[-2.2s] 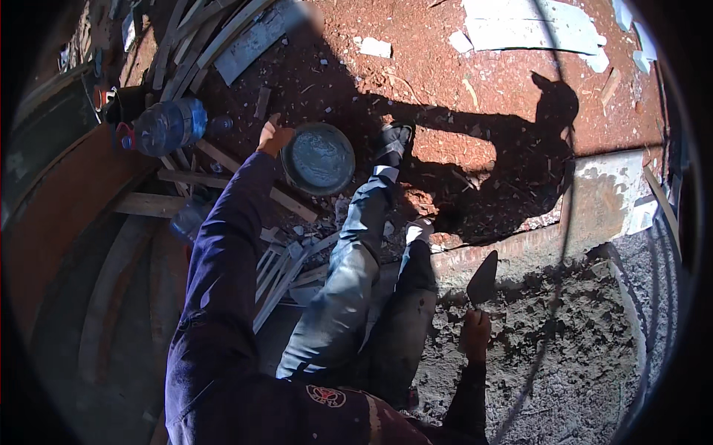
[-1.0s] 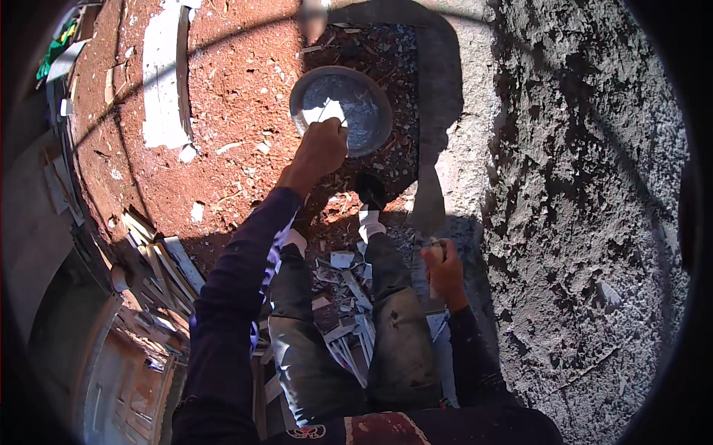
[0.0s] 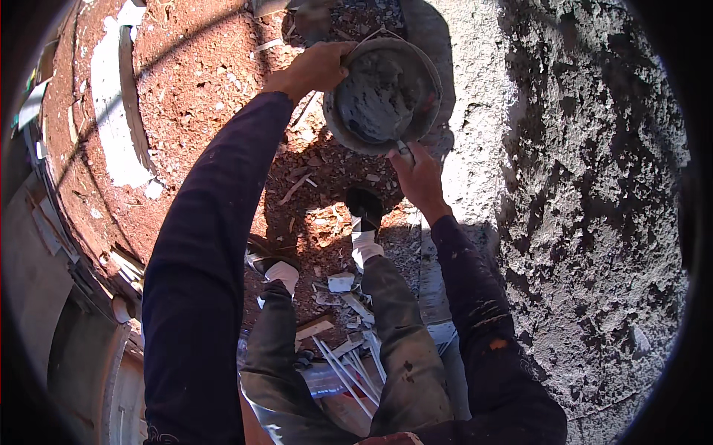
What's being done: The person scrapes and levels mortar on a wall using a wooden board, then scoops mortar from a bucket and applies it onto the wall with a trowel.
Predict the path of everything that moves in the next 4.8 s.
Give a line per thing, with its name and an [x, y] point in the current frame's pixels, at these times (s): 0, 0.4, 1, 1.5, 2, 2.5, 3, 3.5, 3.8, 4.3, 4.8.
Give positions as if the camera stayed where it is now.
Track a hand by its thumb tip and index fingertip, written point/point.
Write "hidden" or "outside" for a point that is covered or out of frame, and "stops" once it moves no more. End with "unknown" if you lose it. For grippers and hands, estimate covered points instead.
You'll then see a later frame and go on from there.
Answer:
steel trowel with wooden handle: [392, 125] [408, 128] [175, 408] [574, 362] [424, 116] [396, 123] [272, 264] [599, 298] [484, 180] [387, 118] [376, 178]
left hand: [348, 69]/[357, 46] [287, 193]/[284, 178] [224, 360]/[222, 353] [261, 372]/[256, 363] [246, 357]/[243, 350] [236, 349]/[236, 342] [251, 363]/[249, 356] [259, 373]/[257, 367] [263, 360]/[261, 352] [218, 361]/[217, 355] [227, 354]/[226, 346]
right hand: [396, 153]/[403, 144] [414, 159]/[422, 154] [228, 420]/[222, 408] [554, 393]/[550, 378] [435, 145]/[440, 145] [397, 158]/[408, 154] [301, 313]/[313, 293] [576, 320]/[565, 315] [505, 230]/[509, 227] [392, 150]/[399, 151] [374, 235]/[386, 224]

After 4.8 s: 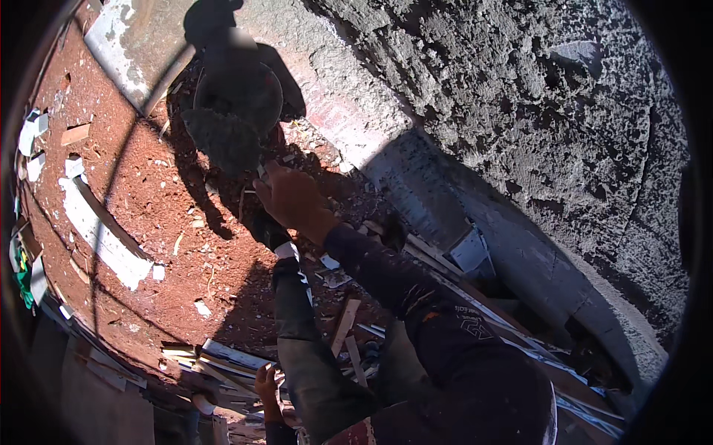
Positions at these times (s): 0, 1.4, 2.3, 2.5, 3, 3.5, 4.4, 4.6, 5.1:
steel trowel with wooden handle: [235, 149] [256, 113] [423, 203] [473, 204] [299, 75] [271, 112] [463, 203] [461, 232] [451, 192]
left hand: [270, 369]/[268, 363] [251, 346]/[249, 342] [296, 365]/[293, 361] [299, 365]/[295, 362] [245, 324]/[242, 318] [259, 354]/[257, 350] [298, 358]/[294, 354] [306, 360]/[303, 358] [304, 360]/[301, 355]
right hand: [260, 183]/[271, 173] [268, 126]/[279, 126] [436, 220]/[439, 224] [489, 227]/[493, 222] [310, 102]/[315, 101] [269, 119]/[280, 117] [471, 228]/[471, 232] [483, 252]/[483, 248] [458, 216]/[461, 210]

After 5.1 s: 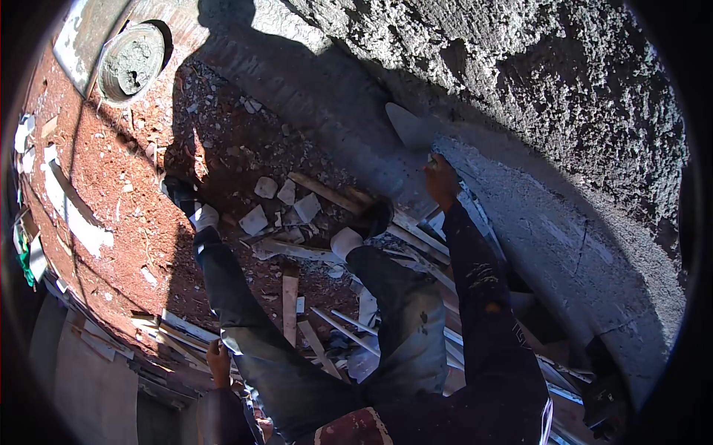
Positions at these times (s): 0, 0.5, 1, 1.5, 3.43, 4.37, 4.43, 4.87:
steel trowel with wooden handle: [413, 133] [349, 145] [161, 56] [141, 55] [277, 322] [206, 100] [189, 93] [187, 85]
left hand: [223, 344]/[222, 338] [203, 340]/[202, 335] [184, 348]/[185, 345] [190, 340]/[191, 334] [191, 341]/[189, 337] [125, 153]/[125, 148] [119, 123]/[121, 121] [130, 100]/[135, 87]
right hand: [426, 166]/[432, 159] [364, 200]/[381, 184] [161, 61]/[172, 58] [144, 76]/[163, 71] [343, 351]/[348, 330] [229, 136]/[247, 114] [208, 130]/[225, 110] [195, 104]/[207, 84]

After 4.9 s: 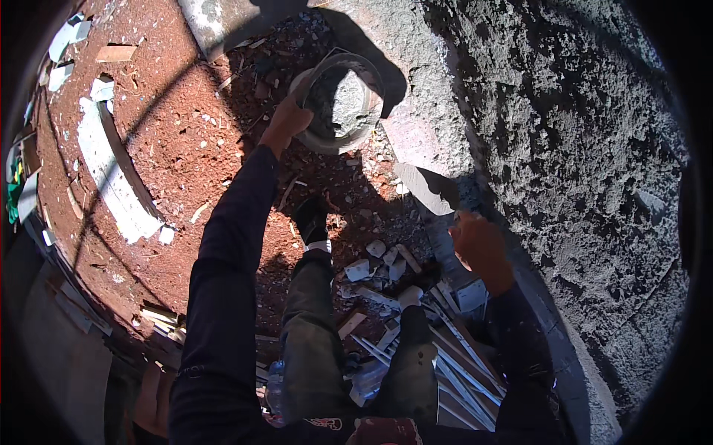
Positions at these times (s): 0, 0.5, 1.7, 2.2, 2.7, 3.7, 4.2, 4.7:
round mortar bucket: [338, 103] [322, 241] [159, 386] [103, 375] hidden hidden [206, 435] hidden
steel trowel with wooden handle: [435, 195] [336, 254] hidden hidden hidden hidden hidden [462, 439]
left hand: [306, 117]/[307, 99] [295, 261]/[277, 215] [182, 394]/[170, 371] [152, 409]/[143, 394] unknown
right hand: [455, 231]/[465, 221] [337, 289]/[332, 278] unknown

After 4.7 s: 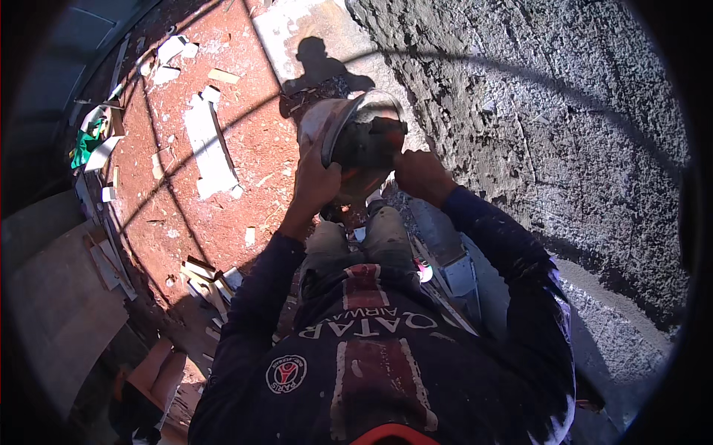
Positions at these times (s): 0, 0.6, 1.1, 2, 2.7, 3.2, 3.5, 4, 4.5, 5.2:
round mortar bucket: [354, 145] [323, 178] [270, 252] [317, 179] [299, 208] [291, 272] [335, 231] [386, 220] [336, 215] [333, 258]
steel trowel with wooden handle: [372, 147] [338, 193] [386, 120] [353, 167] [323, 206] [519, 104] [489, 162] [375, 235] [357, 221] [556, 176]
left hand: [338, 165]/[318, 128] [301, 211]/[294, 196] [259, 287]/[255, 279] [300, 192]/[302, 165] [264, 228]/[264, 226] [267, 291]/[253, 280] [305, 239]/[301, 239] [381, 203]/[389, 188] [294, 226]/[297, 225] [304, 263]/[300, 262]
right hand: [402, 169]/[403, 162] [363, 221]/[369, 212] [414, 135]/[420, 146] [380, 189]/[386, 181] [352, 232]/[362, 223] [534, 128]/[531, 140] [524, 206]/[526, 201] [390, 259]/[395, 252] [385, 246]/[396, 243] [565, 225]/[561, 219]

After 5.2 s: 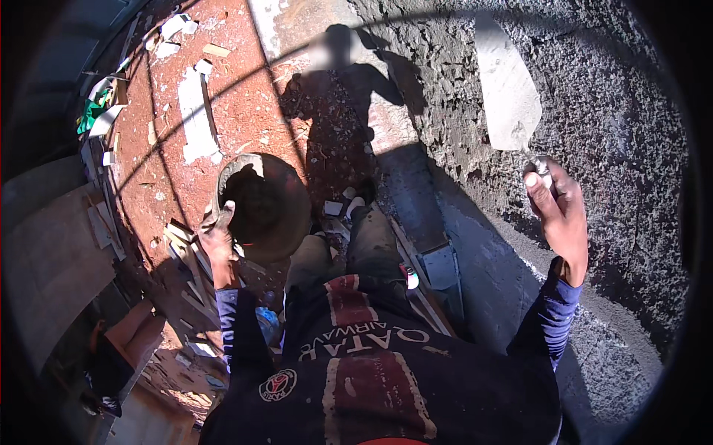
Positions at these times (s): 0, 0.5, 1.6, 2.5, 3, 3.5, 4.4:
round mortar bucket: [262, 208] [313, 194] [253, 227] [330, 242] [271, 202] [236, 271] [245, 211]
steel trowel with wooden handle: [513, 109] [342, 181] [401, 134] [329, 231] [284, 228] [536, 159] [241, 240]
left hand: [229, 208]/[228, 207] [310, 167]/[315, 156] [221, 237]/[216, 230] [321, 223]/[326, 208] [224, 204]/[229, 201] [205, 285]/[201, 278] [165, 195]/[185, 175]
right hand: [531, 177]/[529, 174] [367, 205]/[377, 208] [427, 154]/[428, 163] [349, 265]/[360, 262] [307, 265]/[318, 249] [552, 187]/[544, 198] [262, 281]/[259, 274]

